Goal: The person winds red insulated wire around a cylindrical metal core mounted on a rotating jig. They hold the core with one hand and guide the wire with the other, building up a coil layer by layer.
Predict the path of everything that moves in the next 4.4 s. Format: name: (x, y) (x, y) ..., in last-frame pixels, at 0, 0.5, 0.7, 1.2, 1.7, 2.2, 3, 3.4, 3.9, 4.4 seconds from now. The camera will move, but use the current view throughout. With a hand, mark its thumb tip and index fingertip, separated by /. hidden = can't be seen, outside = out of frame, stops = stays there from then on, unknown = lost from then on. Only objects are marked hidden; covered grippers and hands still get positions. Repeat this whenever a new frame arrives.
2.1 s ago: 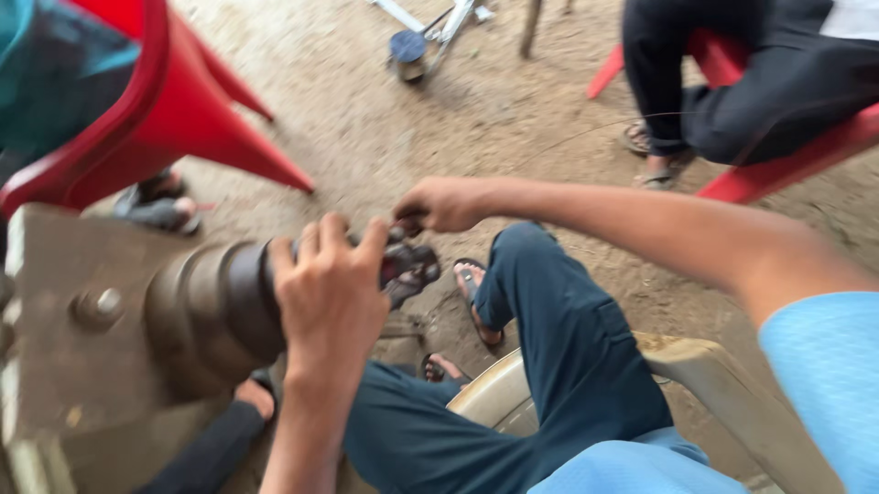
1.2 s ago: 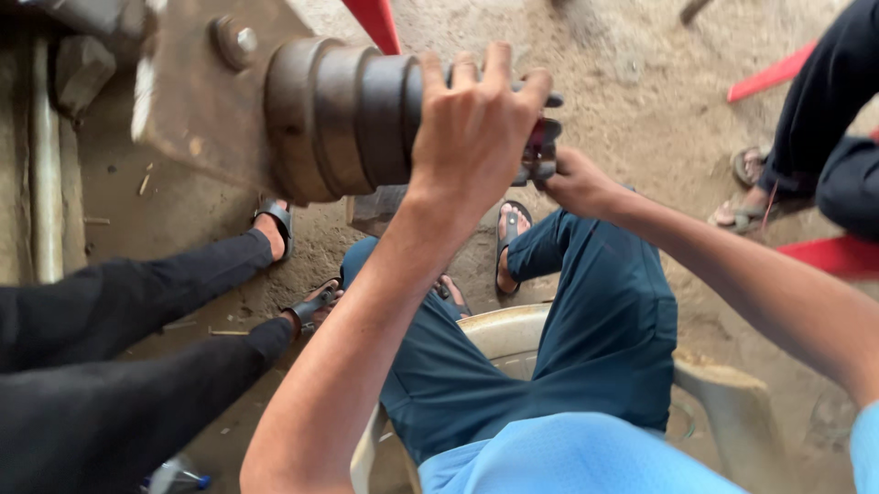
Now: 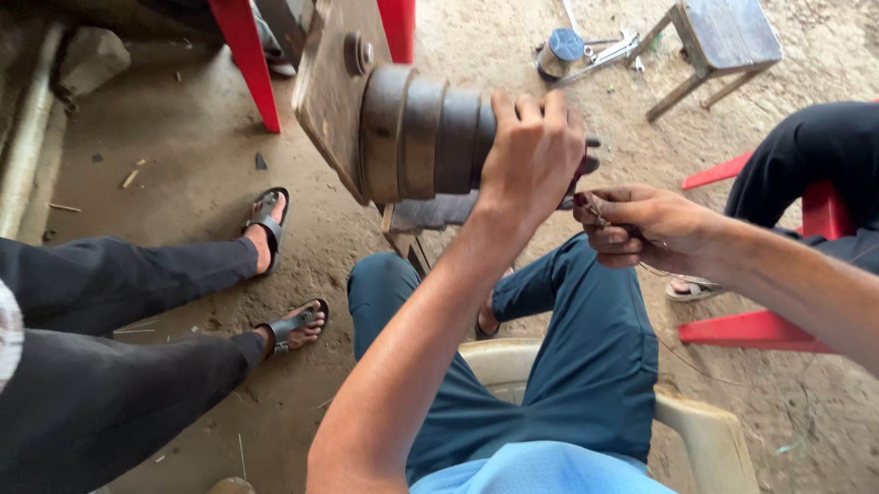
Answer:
stepped cylindrical winding form: (453, 140) (450, 156) (455, 156) (458, 149) (469, 140) (468, 143) (471, 142) (478, 136) (472, 137) (480, 143)
red insulated wire: (580, 185) (578, 182) (586, 177) (581, 175) (593, 171) (664, 186) (640, 193) (654, 195) (683, 188) (673, 183)
small red and metal wire guide: (591, 207) (592, 206) (602, 193) (595, 180) (600, 181) (802, 154) (746, 198) (725, 215) (844, 235) (710, 118)
left hand: (562, 134)/(552, 120) (561, 160)/(554, 140) (568, 166)/(557, 142) (573, 210)/(575, 157) (593, 169)/(589, 164) (595, 174)/(591, 170) (597, 171)/(593, 169) (607, 166)/(606, 163) (603, 155)/(602, 152) (606, 160)/(605, 152)
right hand: (591, 202)/(590, 220) (593, 202)/(599, 229) (604, 182)/(600, 206) (600, 165)/(591, 195) (601, 172)/(575, 193) (804, 125)/(781, 138) (670, 226)/(686, 211) (682, 239)/(679, 230) (785, 268)/(762, 232) (725, 126)/(715, 102)

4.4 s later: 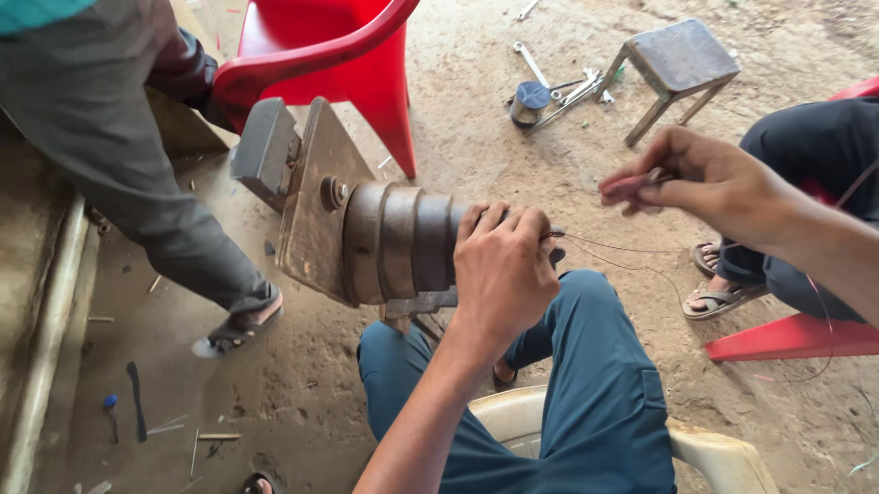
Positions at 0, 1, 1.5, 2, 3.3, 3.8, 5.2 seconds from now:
stepped cylindrical winding form: (433, 244) (429, 245) (428, 247) (428, 247) (405, 201) (407, 208) (438, 249)
red insulated wire: (611, 250) (556, 245) (549, 241) (538, 228) (498, 180) (498, 202) (554, 244)
small red and metal wire guide: (632, 187) (578, 250) (561, 243) (541, 217) (501, 160) (504, 183) (578, 135)
left hand: (545, 240)/(542, 234) (537, 249)/(537, 241) (535, 248)/(538, 241) (546, 241)/(524, 215) (476, 204)/(473, 144) (476, 220)/(484, 159) (505, 257)/(505, 225)
right hand: (646, 191)/(632, 172) (592, 251)/(582, 234) (597, 255)/(576, 236) (549, 201)/(543, 201) (513, 165)/(499, 154) (522, 184)/(503, 176) (603, 157)/(591, 163)

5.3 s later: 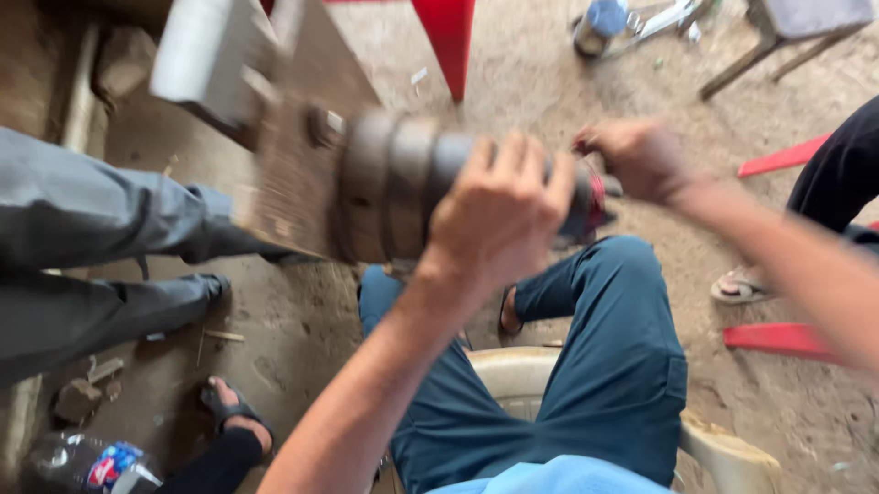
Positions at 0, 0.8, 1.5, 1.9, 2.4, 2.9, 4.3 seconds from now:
stepped cylindrical winding form: (450, 185) (417, 155) (433, 145) (439, 148) (464, 144) (476, 142) (481, 149)
red insulated wire: (596, 202) (551, 168) (582, 148) (593, 157) (609, 161) (639, 156) (644, 183)
small red and metal wire guide: (584, 145) (544, 236) (573, 249) (592, 257) hidden hidden hidden
left hand: (536, 206)/(542, 165) (523, 177)/(510, 132) (553, 178)/(519, 132) (525, 164)/(523, 137) (534, 166)/(542, 136) (556, 164)/(554, 145) (549, 187)/(556, 153)
right hand: (609, 158)/(590, 149) (576, 246)/(566, 240) (641, 229)/(620, 206) (626, 266)/(615, 257) (659, 218)/(637, 215) (663, 161)/(645, 147) (643, 172)/(648, 155)

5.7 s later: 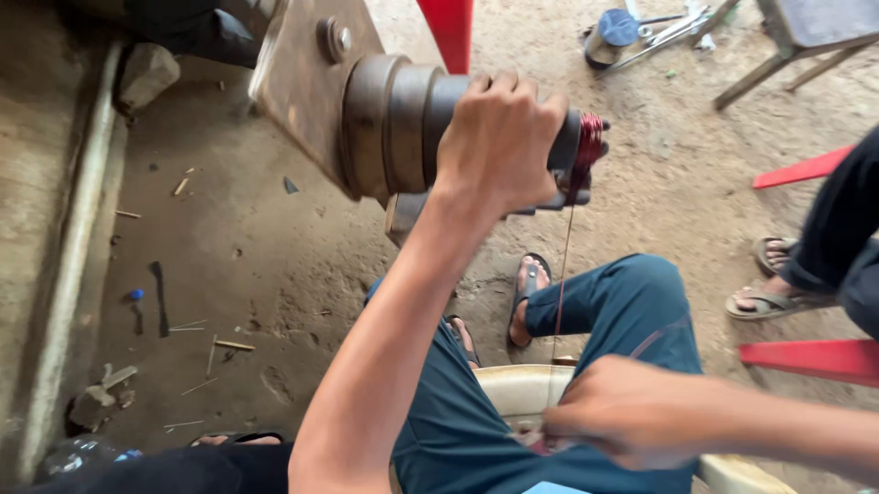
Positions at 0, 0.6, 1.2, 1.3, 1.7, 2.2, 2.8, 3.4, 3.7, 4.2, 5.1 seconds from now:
stepped cylindrical winding form: (453, 134) (476, 176) (503, 129) (508, 139) (479, 190) (488, 202) (481, 194) (459, 162) (481, 157) (485, 196) (458, 199)
red insulated wire: (586, 148) (625, 199) (632, 160) (644, 164) (633, 214) (640, 236) (621, 175) (597, 157) (620, 172) (650, 195) (627, 195)
small red and metal wire guide: (541, 439) (575, 341) (610, 243) (645, 210) (616, 183) (591, 160) (580, 195) (569, 230) (586, 263) (602, 133) hidden
left hand: (535, 159)/(539, 126) (550, 205)/(557, 178) (568, 157)/(573, 137) (595, 170)/(581, 148) (565, 211)/(568, 175) (556, 244)/(589, 184) (524, 191)/(524, 145) (504, 155)/(507, 114) (532, 149)/(535, 113) (543, 196)/(538, 161) (510, 188)/(508, 157)
right hand: (605, 425)/(563, 419) (612, 187)/(603, 184) (629, 258)/(620, 263) (692, 233)/(676, 247) (615, 177)/(599, 158) (584, 194)/(578, 166) (556, 176)/(551, 150) (579, 237)/(569, 229) (600, 274)/(587, 267) (629, 141)/(608, 129) (569, 203)/(535, 187)

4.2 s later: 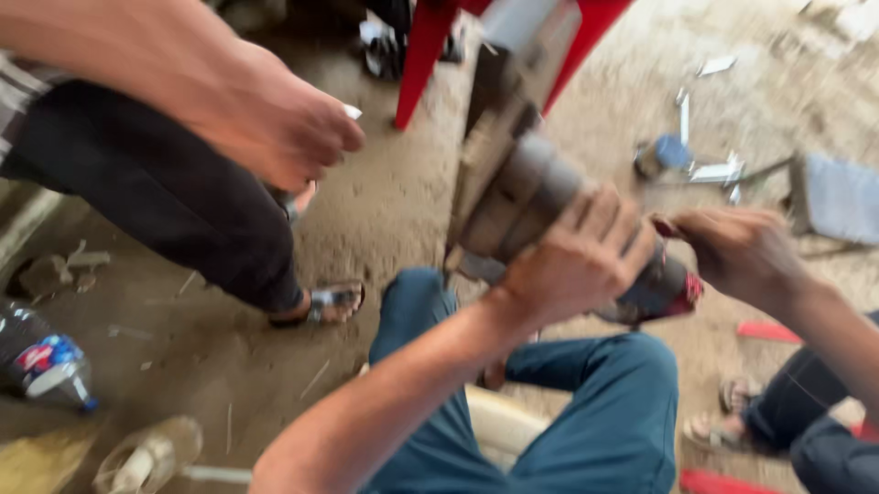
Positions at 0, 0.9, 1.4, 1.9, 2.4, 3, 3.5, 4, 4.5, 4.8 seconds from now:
stepped cylindrical winding form: (570, 231) (548, 223) (548, 206) (541, 189) (558, 180) (571, 184) (566, 170) (573, 174) (573, 189) (555, 192)
red insulated wire: (687, 292) (664, 286) (673, 280) (660, 259) (664, 250) (676, 254) (668, 235) (668, 241) (663, 258) (669, 272)
small red and metal wire guide: (665, 225) hidden hidden (550, 339) hidden hidden hidden hidden hidden hidden
left hand: (623, 250)/(631, 219) (598, 232)/(610, 205) (606, 214)/(613, 188) (598, 193)/(609, 169) (600, 203)/(622, 168) (613, 206)/(629, 179) (607, 187)/(624, 159) (605, 209)/(631, 171) (614, 204)/(631, 176) (601, 214)/(617, 182)
right hand: (685, 241)/(672, 224) (609, 273)/(585, 248) (605, 304)/(584, 280) (585, 346)/(561, 325) (628, 340)/(605, 319) (726, 337)/(698, 317) (663, 360)/(648, 320) (663, 350)/(653, 349) (667, 328)/(656, 325) (575, 307)/(569, 300)

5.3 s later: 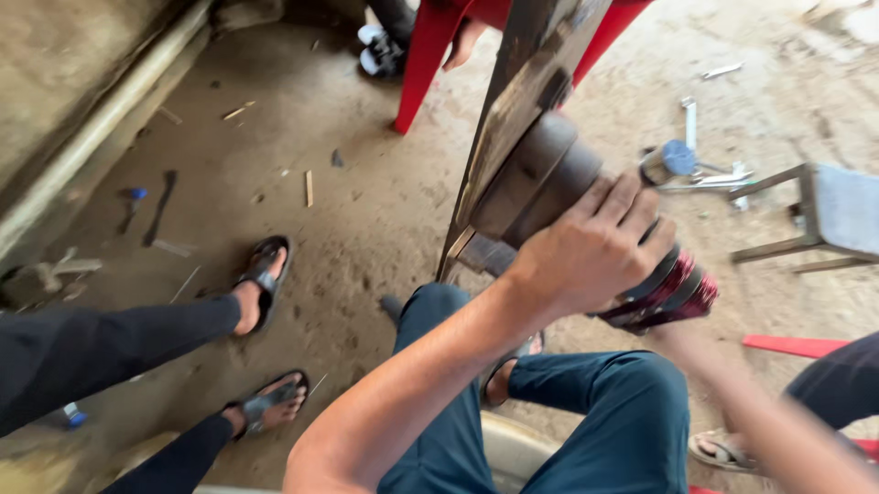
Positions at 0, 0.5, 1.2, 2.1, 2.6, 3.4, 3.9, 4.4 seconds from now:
stepped cylindrical winding form: (588, 220) (559, 174) (554, 170) (559, 173) (562, 175) (562, 175) (570, 176) (571, 164)
red insulated wire: (684, 288) (639, 219) (645, 216) (647, 218) (650, 217) (649, 219) (652, 227) (664, 214)
small red and metal wire guide: hidden (582, 341) (586, 356) (556, 363) (567, 366) (558, 369) (550, 311) (568, 396)
left hand: (633, 240)/(653, 209) (579, 191)/(625, 147) (579, 180)/(625, 141) (589, 180)/(626, 144) (592, 180)/(626, 142) (588, 182)/(624, 145) (599, 191)/(635, 154) (597, 176)/(638, 137)
right hand: (619, 282)/(608, 272) (573, 339)/(563, 346) (581, 360)/(588, 349) (567, 355)/(548, 351) (573, 359)/(567, 357) (560, 363)/(551, 365) (550, 312)/(543, 306) (605, 408)/(578, 389)

